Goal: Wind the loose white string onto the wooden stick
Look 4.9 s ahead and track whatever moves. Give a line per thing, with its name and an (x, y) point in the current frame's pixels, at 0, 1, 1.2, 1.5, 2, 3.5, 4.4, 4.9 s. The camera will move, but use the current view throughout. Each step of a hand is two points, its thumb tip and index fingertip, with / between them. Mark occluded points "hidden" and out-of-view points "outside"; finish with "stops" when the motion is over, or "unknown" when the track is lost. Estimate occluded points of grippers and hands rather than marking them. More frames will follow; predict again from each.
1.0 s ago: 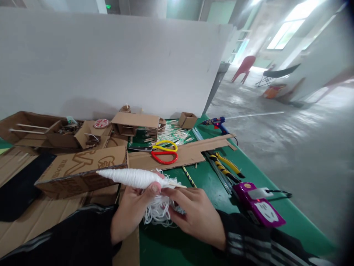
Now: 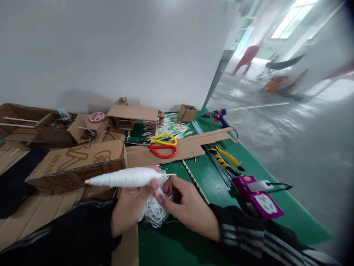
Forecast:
wooden stick wound with white string: (127, 177) (145, 167) (148, 165) (142, 180) (153, 172) (163, 168) (160, 169) (164, 166)
loose white string bundle: (156, 201) (162, 205) (162, 202) (157, 199) (160, 203) (157, 198) (152, 193) (157, 193)
left hand: (157, 178)/(157, 171) (163, 201)/(157, 186) (155, 206)/(157, 200) (150, 207)/(158, 210) (152, 210)/(158, 214) (146, 200)/(153, 197) (158, 206)/(164, 193) (156, 197)/(152, 187)
right hand: (160, 196)/(164, 194) (173, 183)/(170, 185) (171, 185)/(172, 188) (158, 203)/(162, 198) (163, 198)/(161, 198) (164, 194)/(168, 197) (157, 202)/(161, 204) (161, 199)/(165, 199)

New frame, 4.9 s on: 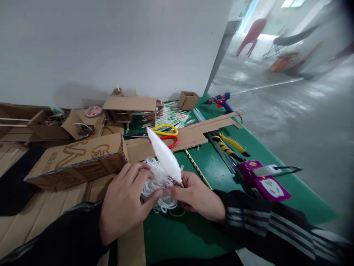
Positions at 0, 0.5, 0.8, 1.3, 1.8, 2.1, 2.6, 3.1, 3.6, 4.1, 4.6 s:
wooden stick wound with white string: (165, 157) (164, 158) (164, 156) (165, 156) (164, 158) (169, 155) (172, 153) (167, 156) (163, 159) (156, 164) (156, 160)
loose white string bundle: (159, 185) (160, 196) (163, 193) (162, 194) (162, 198) (162, 199) (162, 189) (159, 186) (160, 188) (161, 194) (158, 188)
left hand: (159, 189)/(154, 178) (153, 178)/(152, 179) (157, 182)/(156, 181) (155, 187)/(152, 188) (160, 184)/(156, 179) (156, 189)/(150, 188) (159, 204)/(159, 186) (153, 198)/(158, 200) (155, 202)/(156, 204) (159, 210)/(157, 200) (144, 197)/(157, 197)
right hand: (163, 190)/(168, 190) (164, 188)/(161, 182) (165, 186)/(162, 175) (163, 187)/(165, 188) (163, 187)/(163, 186) (165, 185)/(167, 184) (166, 183)/(167, 184) (163, 184)/(167, 185) (163, 184)/(164, 185) (162, 185)/(163, 183) (171, 176)/(172, 179)

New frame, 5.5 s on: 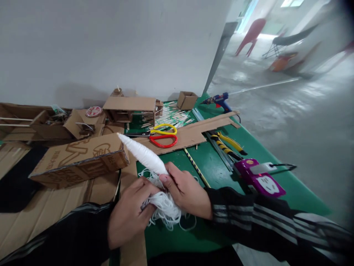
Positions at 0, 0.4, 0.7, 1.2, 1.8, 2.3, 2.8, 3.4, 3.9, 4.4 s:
wooden stick wound with white string: (145, 156) (148, 154) (155, 146) (150, 149) (154, 148) (159, 143) (156, 146) (156, 148) (159, 147) (159, 149)
loose white string bundle: (164, 203) (167, 211) (171, 210) (172, 216) (167, 213) (167, 218) (171, 218) (170, 219) (170, 216) (167, 217)
left hand: (152, 199)/(160, 203) (153, 187)/(156, 179) (163, 188)/(168, 184) (171, 207)/(170, 196) (162, 205)/(169, 189) (162, 193)/(170, 184) (157, 196)/(159, 197) (161, 193)/(164, 200) (161, 193)/(164, 206) (164, 198)/(162, 183)
right hand: (160, 175)/(164, 180) (162, 174)/(162, 183) (164, 165)/(165, 172) (162, 168)/(164, 175) (164, 166)/(166, 173) (169, 160)/(169, 170) (165, 165)/(168, 173) (166, 163)/(167, 174) stops

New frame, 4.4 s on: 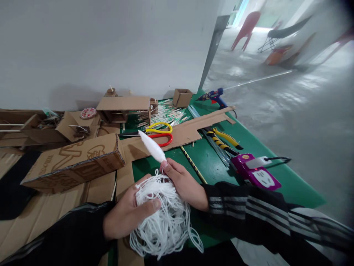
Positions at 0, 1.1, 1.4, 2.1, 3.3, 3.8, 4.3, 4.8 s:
wooden stick wound with white string: (153, 148) (152, 149) (149, 153) (155, 144) (158, 145) (155, 147) (149, 153) (151, 152)
loose white string bundle: (162, 216) (163, 218) (162, 218) (167, 212) (169, 216) (167, 218) (170, 218) (170, 220)
left hand: (159, 197)/(158, 182) (157, 187)/(157, 187) (157, 191)/(154, 185) (164, 242)/(179, 249) (160, 224)/(165, 233) (156, 202)/(161, 199) (159, 218)/(163, 226) (163, 223)/(162, 214)
right hand: (161, 161)/(163, 173) (159, 162)/(163, 173) (157, 167)/(161, 176) (165, 163)/(166, 174) (171, 169)/(167, 180) (166, 170)/(164, 181) (162, 169)/(161, 183) (165, 173)/(163, 186)

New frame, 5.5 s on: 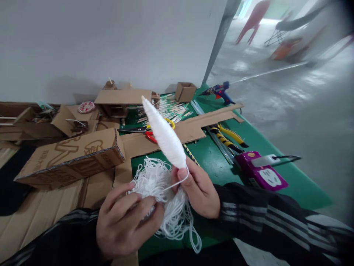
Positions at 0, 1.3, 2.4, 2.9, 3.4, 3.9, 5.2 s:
wooden stick wound with white string: (166, 137) (163, 134) (164, 134) (173, 139) (192, 127) (188, 133) (175, 134)
loose white string bundle: (165, 198) (171, 211) (169, 207) (168, 206) (171, 177) (167, 180) (176, 191)
left hand: (154, 202)/(164, 208) (156, 217)/(165, 218) (158, 209)/(165, 208) (157, 185)/(157, 185) (161, 163)/(160, 164) (150, 170)/(147, 179) (165, 179)/(168, 190)
right hand: (179, 168)/(175, 180) (182, 162)/(175, 177) (182, 157)/(176, 173) (192, 170)/(181, 187) (208, 160)/(192, 173) (202, 162)/(188, 175) (190, 157)/(184, 173)

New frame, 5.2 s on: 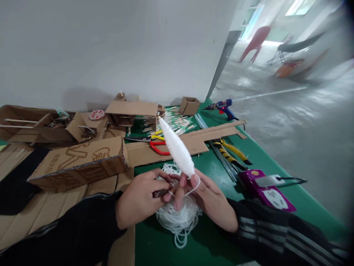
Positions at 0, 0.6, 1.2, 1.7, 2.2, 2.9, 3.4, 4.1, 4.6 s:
wooden stick wound with white string: (178, 149) (196, 131) (191, 134) (187, 137) (196, 133) (188, 152) (189, 151) (182, 151) (184, 149)
loose white string bundle: (177, 205) (180, 203) (181, 200) (179, 201) (181, 201) (175, 202) (171, 201) (171, 194) (169, 179)
left hand: (166, 192)/(169, 203) (169, 199)/(174, 199) (192, 245)/(181, 195) (176, 210)/(180, 209) (180, 209)/(174, 196) (176, 185)/(174, 193) (168, 186)/(179, 187) (172, 194)/(176, 181) (171, 193)/(169, 195)
right hand: (192, 172)/(186, 188) (203, 156)/(194, 165) (201, 159)/(191, 170) (196, 161)/(188, 170) (205, 160)/(196, 168) (198, 180)/(190, 188) (199, 180)/(190, 188) (193, 175)/(185, 188) (192, 168)/(188, 179)

